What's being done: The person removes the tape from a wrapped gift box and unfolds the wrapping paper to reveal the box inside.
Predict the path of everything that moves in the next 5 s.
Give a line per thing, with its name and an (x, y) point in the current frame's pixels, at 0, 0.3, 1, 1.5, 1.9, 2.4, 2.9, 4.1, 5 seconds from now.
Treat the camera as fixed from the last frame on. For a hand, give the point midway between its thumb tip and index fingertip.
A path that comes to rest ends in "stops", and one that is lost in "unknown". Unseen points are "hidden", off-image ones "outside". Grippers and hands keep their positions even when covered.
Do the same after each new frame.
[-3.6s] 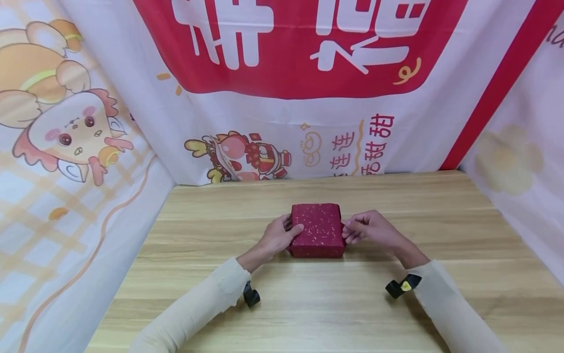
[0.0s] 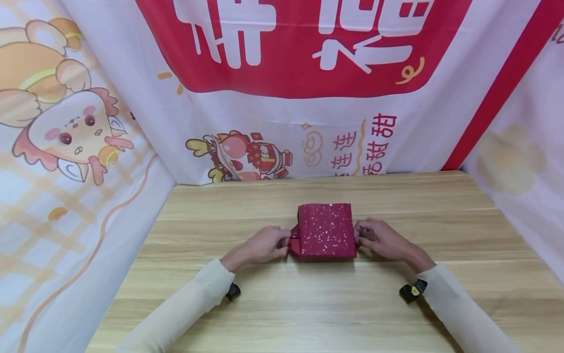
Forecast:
red speckled wrapping paper: (324, 231) (324, 230) (328, 233) (327, 236) (324, 233) (326, 235) (326, 245) (328, 268) (328, 268)
left hand: (282, 249) (281, 250) (282, 251) (282, 250) (283, 246) (295, 256) (298, 262) (288, 275) (296, 254)
right hand: (351, 239) (354, 238) (358, 252) (354, 244) (348, 232) (350, 239) (349, 256) stops

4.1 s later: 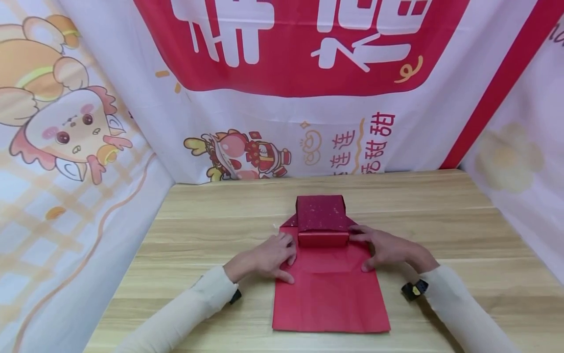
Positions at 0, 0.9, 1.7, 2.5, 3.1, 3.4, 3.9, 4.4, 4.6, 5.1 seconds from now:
red speckled wrapping paper: (327, 267) (326, 267) (327, 258) stops
left hand: (286, 273) (295, 253) (293, 233) (294, 225) stops
right hand: (348, 253) (347, 254) (341, 237) (340, 229) stops

